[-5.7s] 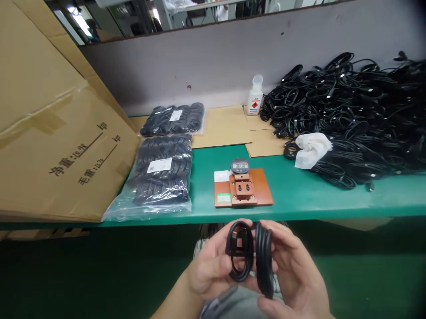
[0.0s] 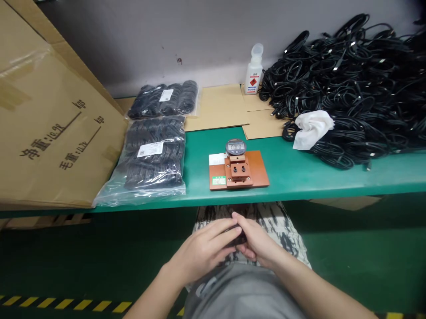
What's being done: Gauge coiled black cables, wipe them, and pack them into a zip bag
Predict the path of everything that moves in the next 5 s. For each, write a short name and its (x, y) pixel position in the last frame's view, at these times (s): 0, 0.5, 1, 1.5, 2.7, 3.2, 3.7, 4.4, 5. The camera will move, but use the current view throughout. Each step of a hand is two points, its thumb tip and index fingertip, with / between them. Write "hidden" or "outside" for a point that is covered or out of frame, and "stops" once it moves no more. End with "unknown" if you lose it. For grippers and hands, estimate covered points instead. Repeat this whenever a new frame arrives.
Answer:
coiled black cable: (238, 237) (235, 239) (228, 230) (228, 230) (224, 233) (233, 238) (233, 245) (234, 238) (234, 237)
left hand: (231, 251)/(240, 230) (235, 260)/(237, 227) (218, 221)/(223, 219) (220, 216)/(226, 228) (211, 212)/(223, 229) (226, 227)/(226, 238) (248, 268)/(244, 253) (249, 253)/(248, 246) (250, 253)/(243, 237)
right hand: (231, 211)/(231, 235) (231, 213)/(230, 236) (232, 223)/(226, 223) (231, 214)/(234, 232) (229, 224)/(221, 226) (234, 230)/(226, 233) (237, 240)/(230, 231) (241, 235)/(228, 227) (240, 233)/(227, 220)

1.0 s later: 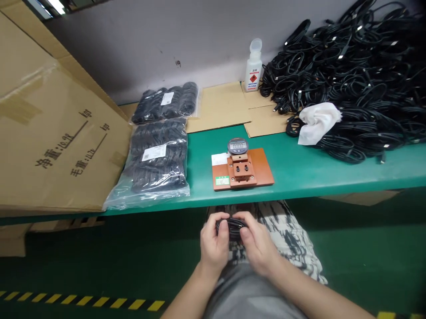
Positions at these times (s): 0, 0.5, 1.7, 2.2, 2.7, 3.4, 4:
coiled black cable: (233, 229) (233, 230) (229, 233) (238, 238) (239, 245) (240, 238) (240, 237)
left hand: (223, 221)/(228, 219) (224, 216)/(232, 228) (215, 212)/(228, 228) (230, 227)/(232, 238) (255, 268)/(250, 253) (255, 253)/(254, 246) (256, 253)/(249, 237)
right hand: (237, 223)/(231, 223) (236, 213)/(239, 231) (234, 224)/(227, 226) (238, 230)/(232, 233) (243, 240)/(236, 231) (246, 235)/(233, 227) (245, 233)/(232, 220)

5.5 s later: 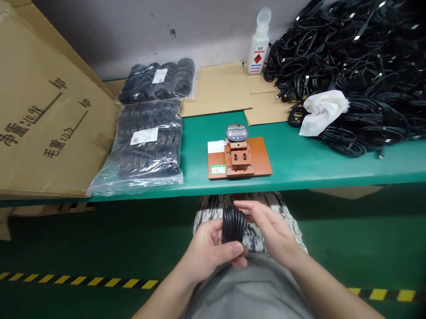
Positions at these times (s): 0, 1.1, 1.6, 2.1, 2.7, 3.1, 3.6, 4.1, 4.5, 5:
coiled black cable: (233, 227) (228, 224) (234, 230) (235, 235) (208, 217) (142, 228) (118, 223) (107, 213) (102, 209) (89, 206)
left hand: (246, 244)/(245, 233) (246, 241)/(238, 226) (247, 257)/(246, 239) (245, 258)/(245, 241) (215, 242)/(205, 210) (146, 241)/(141, 219) (103, 232)/(115, 221) (96, 223)/(103, 211) (104, 218)/(95, 207) (100, 204)/(88, 202)
right hand: (249, 211)/(234, 203) (240, 230)/(241, 236) (232, 241)/(225, 203) (231, 240)/(222, 214) (199, 211)/(204, 205) (122, 223)/(140, 211) (127, 217)/(123, 209) (113, 207)/(105, 200) (112, 191)/(118, 195) (109, 194)/(118, 200)

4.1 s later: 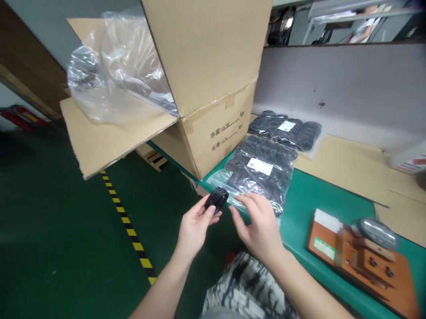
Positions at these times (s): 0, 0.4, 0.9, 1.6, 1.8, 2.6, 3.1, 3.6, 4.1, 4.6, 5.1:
coiled black cable: (217, 200) (219, 195) (215, 189) (219, 189) (220, 192) (215, 191) (214, 187) stops
left hand: (215, 204)/(210, 194) (219, 204)/(214, 190) (221, 192)/(215, 185) (225, 189)/(222, 183) (226, 190)/(221, 183) (221, 191)/(222, 187) (218, 186)/(217, 177) (219, 186)/(220, 180) (218, 189)/(224, 174) (213, 182)/(213, 182) (212, 181)/(209, 190)
right hand: (237, 205)/(236, 197) (242, 193)/(240, 197) (237, 193)/(236, 200) (236, 194)/(235, 201) (236, 193)/(234, 200) (227, 190)/(226, 196) (227, 191)/(224, 195) (227, 192)/(223, 196) (226, 195)/(223, 197) (216, 208)/(212, 201) (218, 208)/(216, 190)

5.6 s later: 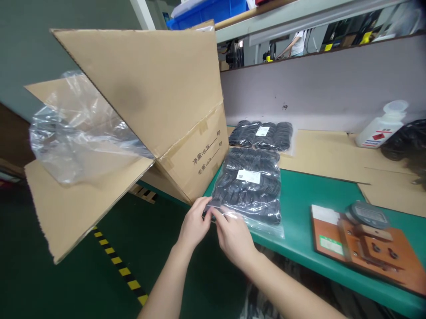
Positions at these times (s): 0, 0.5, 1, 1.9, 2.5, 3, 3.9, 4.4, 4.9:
left hand: (208, 208)/(214, 199) (208, 205)/(212, 194) (212, 200)/(211, 201) (208, 203)/(211, 201) (209, 206)/(212, 200) (214, 207)/(214, 196) (209, 205)/(211, 196) (204, 211)/(208, 203) (205, 209)/(208, 203)
right hand: (220, 221)/(211, 209) (220, 218)/(209, 209) (220, 214)/(208, 207) (218, 209)/(206, 203) (219, 213)/(215, 196) (225, 216)/(221, 198) (216, 207)/(220, 186) (216, 204)/(218, 186) (217, 216)/(218, 197)

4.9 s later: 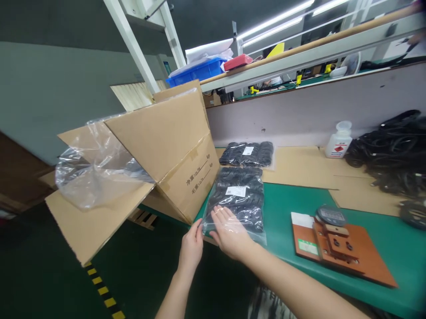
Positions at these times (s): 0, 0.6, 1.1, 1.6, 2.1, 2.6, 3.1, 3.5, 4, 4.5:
clear zip bag of coiled cables: (235, 202) (235, 202) (238, 200) (239, 200) (244, 200) (240, 200) (239, 203) (240, 202) (241, 202) (237, 200)
left hand: (201, 225)/(204, 220) (225, 248)/(228, 248) (245, 231)/(245, 210) (252, 238)/(255, 217) (263, 205)/(250, 184) (280, 200)/(264, 184) (238, 197)/(227, 187) (232, 166)/(220, 158) (247, 177)/(239, 167) (271, 186)/(264, 174)
right hand: (211, 232)/(212, 213) (255, 245)/(247, 236) (263, 233)/(259, 238) (267, 238)/(262, 245) (268, 237)/(262, 248) (269, 238)/(264, 249) (268, 239)/(264, 249) (267, 240)/(263, 249) (267, 240)/(263, 248) (267, 239)/(263, 246)

